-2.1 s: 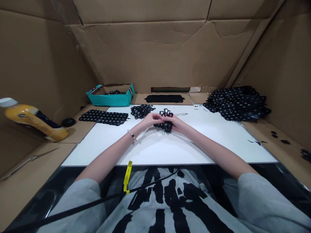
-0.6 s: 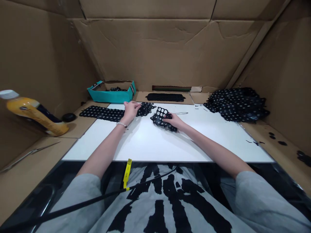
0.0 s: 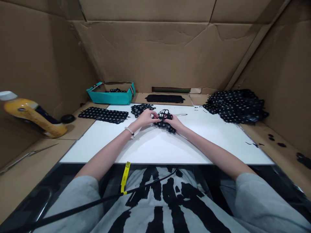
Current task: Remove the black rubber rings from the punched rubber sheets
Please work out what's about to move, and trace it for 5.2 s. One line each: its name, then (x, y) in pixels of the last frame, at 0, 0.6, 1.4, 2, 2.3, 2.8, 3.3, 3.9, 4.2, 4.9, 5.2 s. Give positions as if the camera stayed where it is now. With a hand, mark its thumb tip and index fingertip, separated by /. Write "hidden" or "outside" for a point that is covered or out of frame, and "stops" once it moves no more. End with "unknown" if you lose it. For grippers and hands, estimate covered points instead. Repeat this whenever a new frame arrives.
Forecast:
left hand: (160, 120)/(158, 119) (163, 120)/(161, 119) (139, 106)/(140, 106) (164, 120)/(162, 119) (156, 111)/(155, 113) (148, 109)/(146, 108) (161, 118)/(162, 121) (141, 110)/(142, 110) (159, 117)/(158, 116) (147, 106)/(147, 107) (142, 108)/(143, 107)
right hand: (163, 120)/(163, 116) (163, 120)/(163, 118) (166, 122)/(163, 117) (163, 116)/(163, 119) (164, 118)/(164, 119) (168, 120)/(168, 115) (165, 119)/(166, 115) (168, 119)/(168, 115) (167, 120)/(168, 113) (169, 119)/(171, 114) (169, 120)/(171, 115)

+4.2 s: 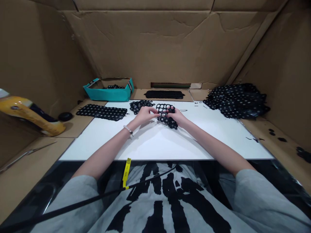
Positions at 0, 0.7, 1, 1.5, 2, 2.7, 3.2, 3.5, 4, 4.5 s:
left hand: (158, 114)/(157, 113) (146, 103)/(146, 104) (141, 105)/(142, 104) (159, 115)/(157, 114) (140, 102)/(137, 101) (158, 114)/(156, 113) (162, 116)/(160, 115) (160, 114)/(160, 116) (138, 103)/(138, 105) (160, 115)/(158, 113)

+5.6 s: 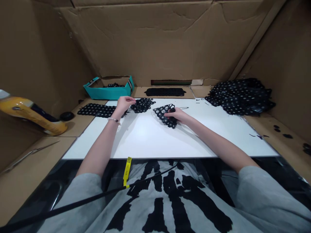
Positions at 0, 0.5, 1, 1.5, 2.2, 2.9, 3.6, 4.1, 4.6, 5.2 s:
left hand: (136, 102)/(135, 101) (152, 108)/(151, 107) (153, 107)/(152, 108) (137, 103)/(136, 102) (150, 105)/(148, 105) (149, 105)/(148, 104) (159, 111)/(158, 112) (138, 102)/(136, 102) (158, 111)/(156, 110) (136, 99)/(136, 100)

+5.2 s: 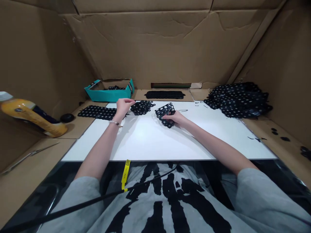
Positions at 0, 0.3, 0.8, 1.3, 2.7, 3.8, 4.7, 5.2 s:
left hand: (136, 102)/(136, 103) (138, 105)/(137, 107) (162, 118)/(161, 117) (138, 103)/(136, 105) (138, 105)/(136, 105) (135, 98)/(136, 101) (162, 118)/(161, 117) (162, 117)/(161, 116)

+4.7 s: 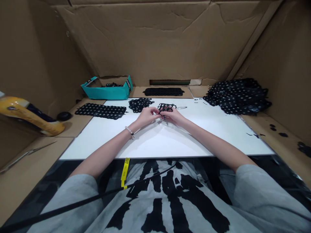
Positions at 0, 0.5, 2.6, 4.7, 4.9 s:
black punched rubber sheet: (166, 109) (167, 108) hidden (150, 69) (162, 83)
left hand: (161, 116)/(160, 115) (161, 114)/(160, 113) (120, 103)/(122, 100) (123, 106)/(126, 103) (123, 106)/(126, 103)

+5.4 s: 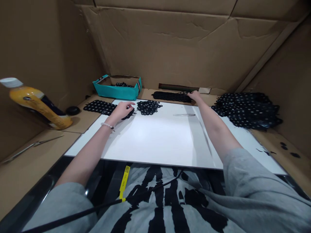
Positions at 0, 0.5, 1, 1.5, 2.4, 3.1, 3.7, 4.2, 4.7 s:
black punched rubber sheet: (106, 109) (106, 109) (106, 109) (108, 109) (116, 108) (158, 131) (160, 131) stops
white pen-shaped tool: (185, 115) (185, 115) (185, 115) (185, 115) (203, 108) (206, 117) (209, 119) (205, 122) (205, 121)
left hand: (133, 107)/(135, 105) (133, 108)/(136, 106) (128, 108)/(131, 107) (129, 107)/(129, 107) (144, 108)/(142, 107) (178, 123)/(177, 124) (182, 123)/(180, 124) stops
right hand: (188, 95)/(190, 95) (160, 100)/(160, 97) (161, 97)/(161, 96) (178, 103)/(175, 101) (194, 116)/(194, 112) (188, 112)/(184, 121) (185, 119)/(187, 121) stops

